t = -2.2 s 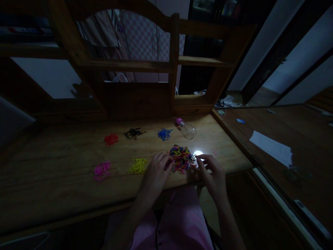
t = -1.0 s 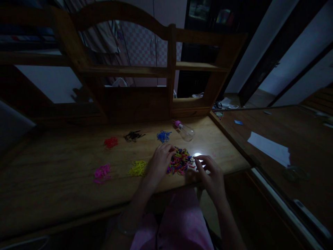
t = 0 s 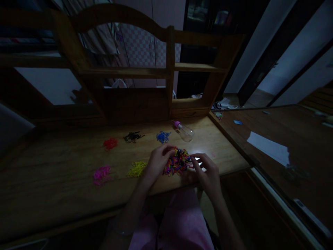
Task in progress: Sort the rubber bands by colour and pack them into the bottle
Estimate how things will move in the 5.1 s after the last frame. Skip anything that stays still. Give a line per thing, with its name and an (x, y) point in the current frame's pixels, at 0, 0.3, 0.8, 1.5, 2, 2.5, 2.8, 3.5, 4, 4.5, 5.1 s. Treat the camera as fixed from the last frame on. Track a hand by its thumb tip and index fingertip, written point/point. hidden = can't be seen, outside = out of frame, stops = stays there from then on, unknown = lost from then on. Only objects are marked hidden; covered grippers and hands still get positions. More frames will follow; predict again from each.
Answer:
red rubber band: hidden hidden hidden hidden hidden hidden (181, 153) (150, 163) (108, 139) hidden hidden
yellow rubber band: hidden (177, 154) (160, 159) (130, 166) (131, 169) hidden hidden hidden hidden hidden hidden
left hand: (175, 151)/(176, 149) (177, 154)/(176, 151) (158, 160)/(161, 158) (127, 169)/(131, 165) (129, 170)/(130, 170) (127, 165)/(127, 167) (116, 165)/(114, 166) (85, 170)/(87, 166) (77, 180)/(86, 177) unknown
right hand: (194, 158)/(191, 158) (181, 153)/(177, 148) (186, 150)/(183, 149) (185, 152)/(183, 151) (185, 153)/(183, 152) (185, 153)/(183, 153) (185, 153)/(183, 153) (155, 166)/(156, 158) (114, 141)/(109, 140) (129, 124)/(129, 121) (192, 164)/(191, 164)

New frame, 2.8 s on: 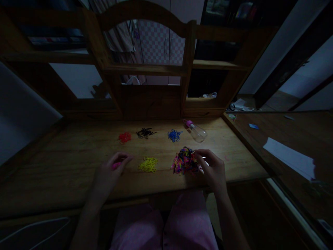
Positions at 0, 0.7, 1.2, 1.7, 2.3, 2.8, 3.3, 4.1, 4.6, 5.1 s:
red rubber band: (195, 153) (164, 161) (125, 133) hidden hidden hidden hidden hidden hidden hidden
left hand: (131, 158)/(129, 159) (105, 160)/(106, 156) (97, 168)/(104, 167) unknown
right hand: (198, 154)/(196, 153) (170, 164)/(171, 156) (129, 135)/(126, 134) (145, 120)/(145, 117) (206, 166)/(204, 166) (195, 171)/(192, 166) (200, 171)/(198, 170) (183, 158)/(181, 157) (192, 154)/(190, 155) (182, 162)/(179, 160)

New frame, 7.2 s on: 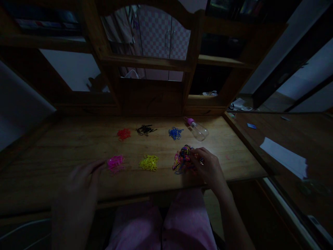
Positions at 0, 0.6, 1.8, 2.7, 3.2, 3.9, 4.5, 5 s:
bunch of pink rubber bands: hidden hidden hidden hidden (179, 158) (177, 168) (177, 167) (180, 170)
left hand: (103, 171)/(108, 163) (175, 166)/(178, 164) (180, 159)/(184, 157) (183, 158)/(183, 159) (181, 155)/(179, 153) (177, 160)/(183, 156) (177, 161)/(182, 155) (180, 161)/(186, 156)
right hand: (191, 156)/(187, 153) (183, 161)/(180, 160) (197, 156)/(194, 155) (205, 156)/(202, 155) (200, 172)/(196, 168) (197, 173)/(198, 173) (198, 174)/(200, 175) (200, 172)/(200, 171)

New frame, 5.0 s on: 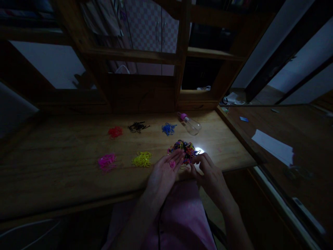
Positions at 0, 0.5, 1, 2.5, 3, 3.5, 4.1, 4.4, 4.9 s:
bunch of pink rubber bands: (172, 164) (169, 164) (164, 162) (145, 160) (153, 161) (91, 162) hidden hidden hidden
left hand: (172, 156)/(178, 150) (170, 155)/(174, 151) (164, 155)/(170, 149) (143, 157)/(144, 145) (149, 156)/(155, 145) (81, 158)/(92, 149) (98, 157)/(112, 149) (163, 162)/(170, 161) (196, 165)/(198, 160)
right hand: (192, 165)/(192, 164) (196, 163)/(193, 162) (192, 163)/(191, 165) (163, 159)/(160, 160) (179, 160)/(173, 154) (197, 158)/(194, 159) (202, 158)/(201, 152) (197, 156)/(193, 154) (208, 156)/(207, 156)

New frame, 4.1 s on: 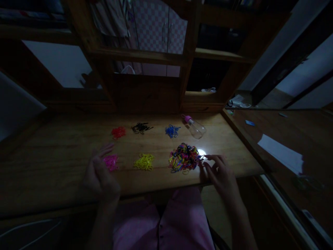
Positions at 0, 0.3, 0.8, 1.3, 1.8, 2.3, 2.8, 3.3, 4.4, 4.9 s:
small bunch of pink rubber bands: hidden hidden hidden hidden hidden (189, 162) (162, 179) (152, 179) (131, 166) hidden
left hand: (100, 159)/(115, 151) (166, 167)/(174, 166) (200, 171)/(202, 166) (197, 162)/(198, 163) (190, 153)/(187, 154) (182, 157)/(186, 152) (164, 172)/(161, 173) (157, 169)/(151, 176) (129, 157)/(130, 144) unknown
right hand: (207, 163)/(205, 157) (201, 161)/(197, 158) (213, 162)/(212, 162) (226, 168)/(223, 166) (211, 165)/(209, 162) (198, 168)/(195, 166) (192, 157)/(187, 152) (172, 152)/(172, 153) (205, 174)/(199, 167) (206, 155)/(202, 149)

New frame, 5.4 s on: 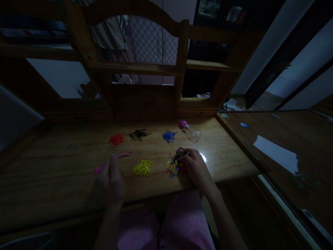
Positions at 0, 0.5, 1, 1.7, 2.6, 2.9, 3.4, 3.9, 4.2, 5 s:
left hand: (116, 157)/(129, 154) (153, 158)/(159, 157) (182, 159)/(181, 152) (171, 153)/(177, 151) unknown
right hand: (184, 160)/(179, 159) (189, 156)/(187, 156) (187, 157)/(185, 153) (185, 159)/(187, 158) (200, 158)/(197, 159) (201, 157)/(198, 159) (197, 162)/(194, 157) (198, 163)/(193, 157) (196, 161)/(194, 160) (199, 161)/(196, 158)

